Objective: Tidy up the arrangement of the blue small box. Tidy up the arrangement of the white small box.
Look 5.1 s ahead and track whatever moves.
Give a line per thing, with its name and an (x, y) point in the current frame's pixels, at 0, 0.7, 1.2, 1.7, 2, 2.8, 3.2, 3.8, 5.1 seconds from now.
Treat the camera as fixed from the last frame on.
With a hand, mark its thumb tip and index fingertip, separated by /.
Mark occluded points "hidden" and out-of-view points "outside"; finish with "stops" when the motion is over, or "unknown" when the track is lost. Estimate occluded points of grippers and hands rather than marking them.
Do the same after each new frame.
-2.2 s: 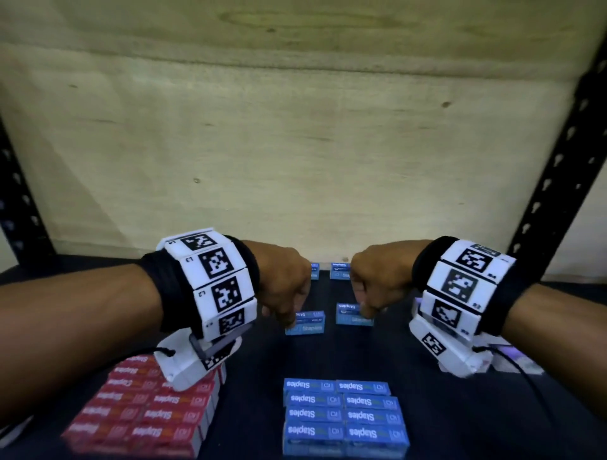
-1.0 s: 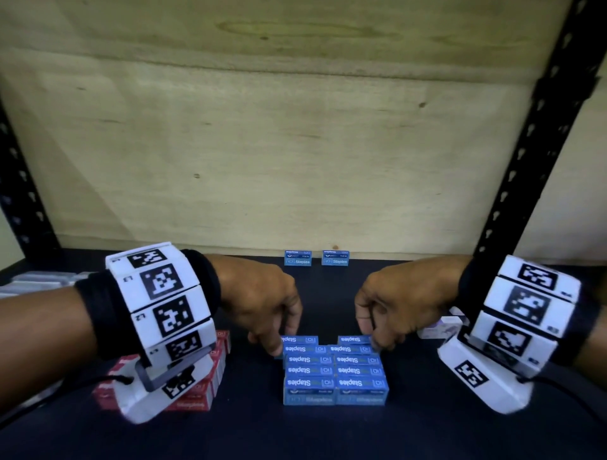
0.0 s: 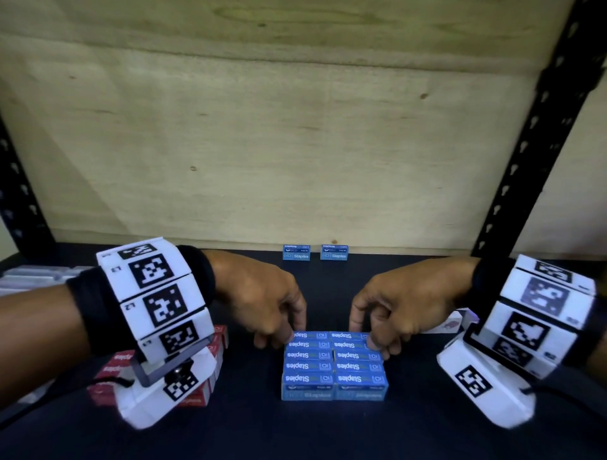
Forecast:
small blue staples box: (296, 252) (296, 252) (296, 252) (296, 252) (297, 248) (287, 323) (290, 330) (309, 326) hidden
small blue staples box: (334, 252) (334, 252) (334, 252) (334, 252) (333, 252) (354, 324) (359, 330) (350, 327) hidden
small white and purple box: hidden hidden hidden (444, 329) (444, 329) hidden hidden hidden (441, 364)
small white and purple box: hidden hidden hidden (484, 323) hidden hidden hidden hidden (498, 358)
left hand: (300, 335)/(305, 339) (304, 338)/(304, 341) (304, 302)/(303, 303) (290, 243)/(291, 229) (287, 247)/(289, 243) (272, 313)/(279, 317) (282, 318)/(298, 323) (311, 318)/(319, 318) (459, 364)/(438, 348)
right hand: (362, 346)/(352, 342) (360, 349)/(348, 340) (342, 298)/(356, 301) (344, 245)/(347, 235) (346, 250)/(346, 245) (362, 328)/(365, 321) (371, 322)/(368, 330) (368, 314)/(362, 317) (512, 359)/(516, 353)

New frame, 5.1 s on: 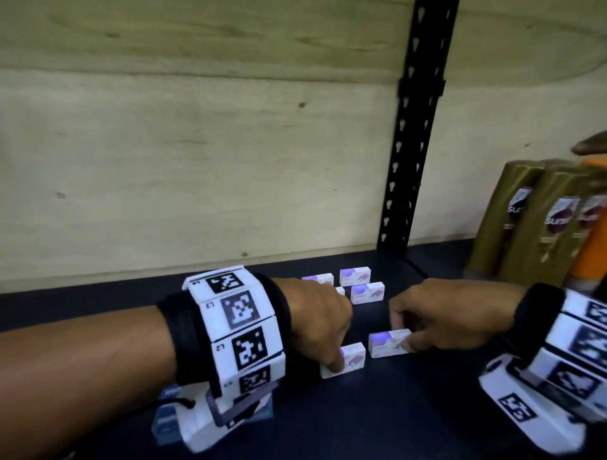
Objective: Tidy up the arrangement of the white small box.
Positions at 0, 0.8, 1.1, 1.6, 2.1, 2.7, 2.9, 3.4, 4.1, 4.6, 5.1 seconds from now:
small white and purple box: (343, 360) (359, 368) stops
small white and purple box: (390, 343) (401, 362) stops
small white and purple box: (340, 291) (340, 291) (340, 291) (340, 291) (340, 291) (340, 291) (329, 298) (333, 322) (334, 355) (347, 353) (362, 351)
small white and purple box: (367, 292) (367, 292) (367, 292) (367, 292) (367, 292) (367, 292) (368, 293) (383, 317) (404, 343) (403, 343) (397, 345)
left hand: (346, 360)/(331, 348) (361, 370)/(347, 356) (363, 371)/(348, 356) (362, 368)/(347, 356) (365, 374)/(348, 356) (322, 298)/(314, 278) (320, 296)/(312, 286) (324, 319)/(315, 312) (325, 359)/(317, 349) (357, 388)/(349, 351) (373, 373)/(359, 352)
right hand: (394, 344)/(398, 337) (406, 370)/(402, 354) (405, 370)/(402, 353) (406, 368)/(402, 352) (406, 372)/(402, 350) (383, 290)/(378, 274) (382, 286)/(384, 283) (396, 313)/(397, 310) (417, 344)/(418, 341) (413, 372)/(393, 345) (400, 369)/(382, 344)

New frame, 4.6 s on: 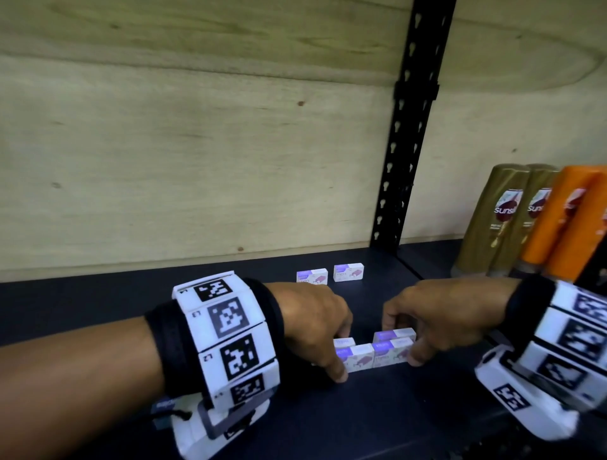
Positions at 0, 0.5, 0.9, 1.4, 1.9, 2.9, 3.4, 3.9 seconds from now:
small white and purple box: (340, 344) (354, 343) (349, 343) stops
small white and purple box: (312, 277) (312, 277) (312, 277) (312, 277) (314, 282) (326, 340) (356, 333) (343, 333)
small white and purple box: (348, 272) (348, 272) (348, 272) (348, 271) (351, 277) (403, 330) (387, 329) (378, 325)
left hand: (350, 377)/(342, 343) (364, 364)/(351, 344) (371, 335)/(344, 324) (313, 277)/(299, 257) (315, 282)/(302, 278) (312, 379)/(325, 339) (359, 373)/(344, 338) (330, 340)/(316, 281)
right hand: (402, 363)/(384, 338) (391, 360)/(373, 337) (368, 331)/(370, 323) (355, 269)/(348, 251) (356, 278)/(357, 277) (418, 355)/(386, 332) (395, 365)/(369, 335) (368, 302)/(350, 269)

